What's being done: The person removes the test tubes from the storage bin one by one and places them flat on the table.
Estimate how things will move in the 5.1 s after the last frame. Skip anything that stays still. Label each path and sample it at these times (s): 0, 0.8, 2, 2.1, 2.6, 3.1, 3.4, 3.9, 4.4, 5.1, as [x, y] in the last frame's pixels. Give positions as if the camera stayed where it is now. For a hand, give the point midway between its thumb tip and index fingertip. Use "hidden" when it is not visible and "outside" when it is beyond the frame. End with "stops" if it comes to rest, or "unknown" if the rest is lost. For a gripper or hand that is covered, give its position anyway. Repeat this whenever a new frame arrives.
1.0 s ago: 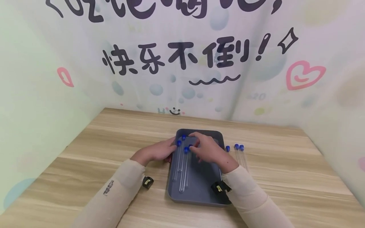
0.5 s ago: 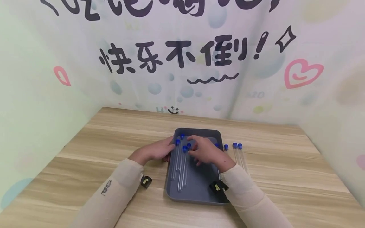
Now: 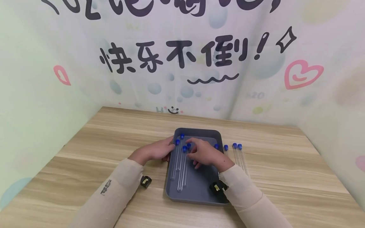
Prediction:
clear test tube with blue cap: [186, 165] [186, 165] [188, 166] [189, 166] [189, 165] [190, 163] [191, 161] [193, 157] [196, 150] [220, 144]
right hand: [185, 149] [184, 149] [184, 147] [184, 147] [185, 146] [186, 144] [187, 141] [189, 137] [195, 130] [221, 123]

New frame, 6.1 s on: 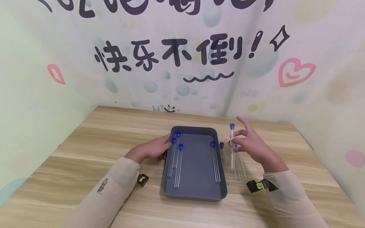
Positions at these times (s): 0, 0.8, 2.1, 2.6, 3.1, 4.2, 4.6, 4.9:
clear test tube with blue cap: [233, 148] [240, 150] [245, 158] [244, 159] stops
right hand: [234, 128] [240, 131] [240, 143] [238, 144] [238, 144] [236, 137] [231, 134] [225, 132]

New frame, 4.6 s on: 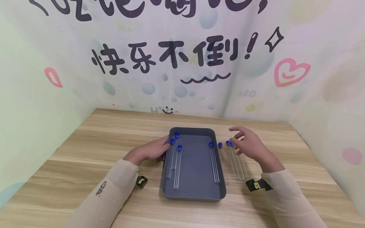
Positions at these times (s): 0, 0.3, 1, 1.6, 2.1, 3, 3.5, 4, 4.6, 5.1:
right hand: [229, 135] [223, 133] [196, 129] [182, 133] [178, 139] [178, 145] [176, 146] [175, 146] [176, 143] [178, 141]

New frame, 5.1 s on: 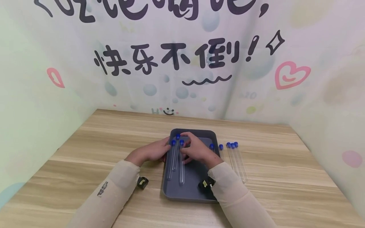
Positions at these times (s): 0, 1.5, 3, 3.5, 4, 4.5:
clear test tube with blue cap: [182, 163] [203, 144] [245, 155] [249, 157] [250, 160] [249, 161]
right hand: [180, 142] [201, 123] [242, 136] [246, 140] [246, 143] [244, 145]

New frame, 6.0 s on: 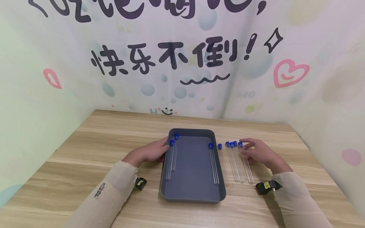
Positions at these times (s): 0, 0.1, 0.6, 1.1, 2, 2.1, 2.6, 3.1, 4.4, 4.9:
right hand: [238, 147] [238, 147] [239, 143] [222, 129] [188, 128] [185, 129] [176, 135] [176, 137] stops

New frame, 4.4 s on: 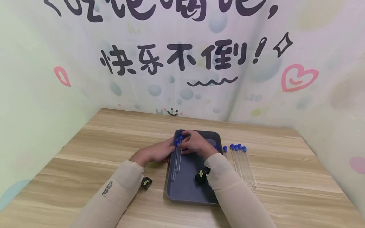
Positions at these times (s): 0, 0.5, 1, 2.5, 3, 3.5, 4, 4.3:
clear test tube with blue cap: [179, 154] [180, 154] [183, 146] [234, 147] [249, 153] [256, 159] [257, 164] [257, 166]
right hand: [180, 139] [179, 139] [183, 132] [232, 130] [245, 138] [250, 144] [251, 149] [250, 151]

